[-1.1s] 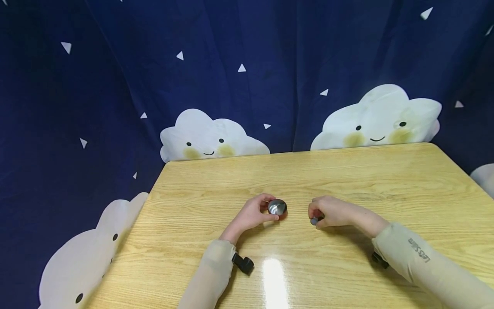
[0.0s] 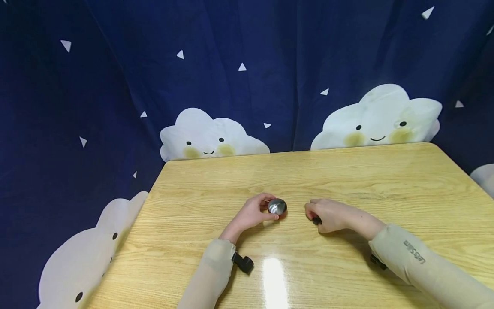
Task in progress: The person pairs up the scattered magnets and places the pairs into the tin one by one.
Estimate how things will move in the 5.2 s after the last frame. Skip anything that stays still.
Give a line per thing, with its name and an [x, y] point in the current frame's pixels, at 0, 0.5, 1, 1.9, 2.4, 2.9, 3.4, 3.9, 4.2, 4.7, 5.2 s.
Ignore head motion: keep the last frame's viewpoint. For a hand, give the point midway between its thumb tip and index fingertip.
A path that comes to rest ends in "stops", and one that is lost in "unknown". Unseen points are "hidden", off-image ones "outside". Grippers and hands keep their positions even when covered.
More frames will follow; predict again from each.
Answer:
pair of dark round magnets: [316, 221] [317, 221] [320, 219] [321, 222] [317, 218] [307, 210] [298, 204] [288, 203] [284, 204] [281, 206] hidden
right hand: [318, 222] [319, 222] [322, 220] [324, 222] [320, 219] [309, 211] [299, 206] [289, 204] [285, 205] [283, 207] [281, 208]

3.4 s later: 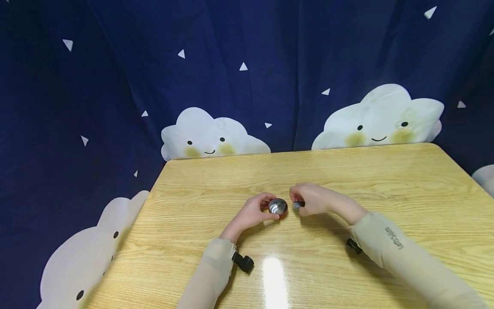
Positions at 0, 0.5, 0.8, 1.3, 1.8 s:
pair of dark round magnets: [299, 204] [289, 203] [285, 203] [282, 206] hidden
right hand: [300, 205] [290, 204] [286, 205] [284, 207] [282, 208]

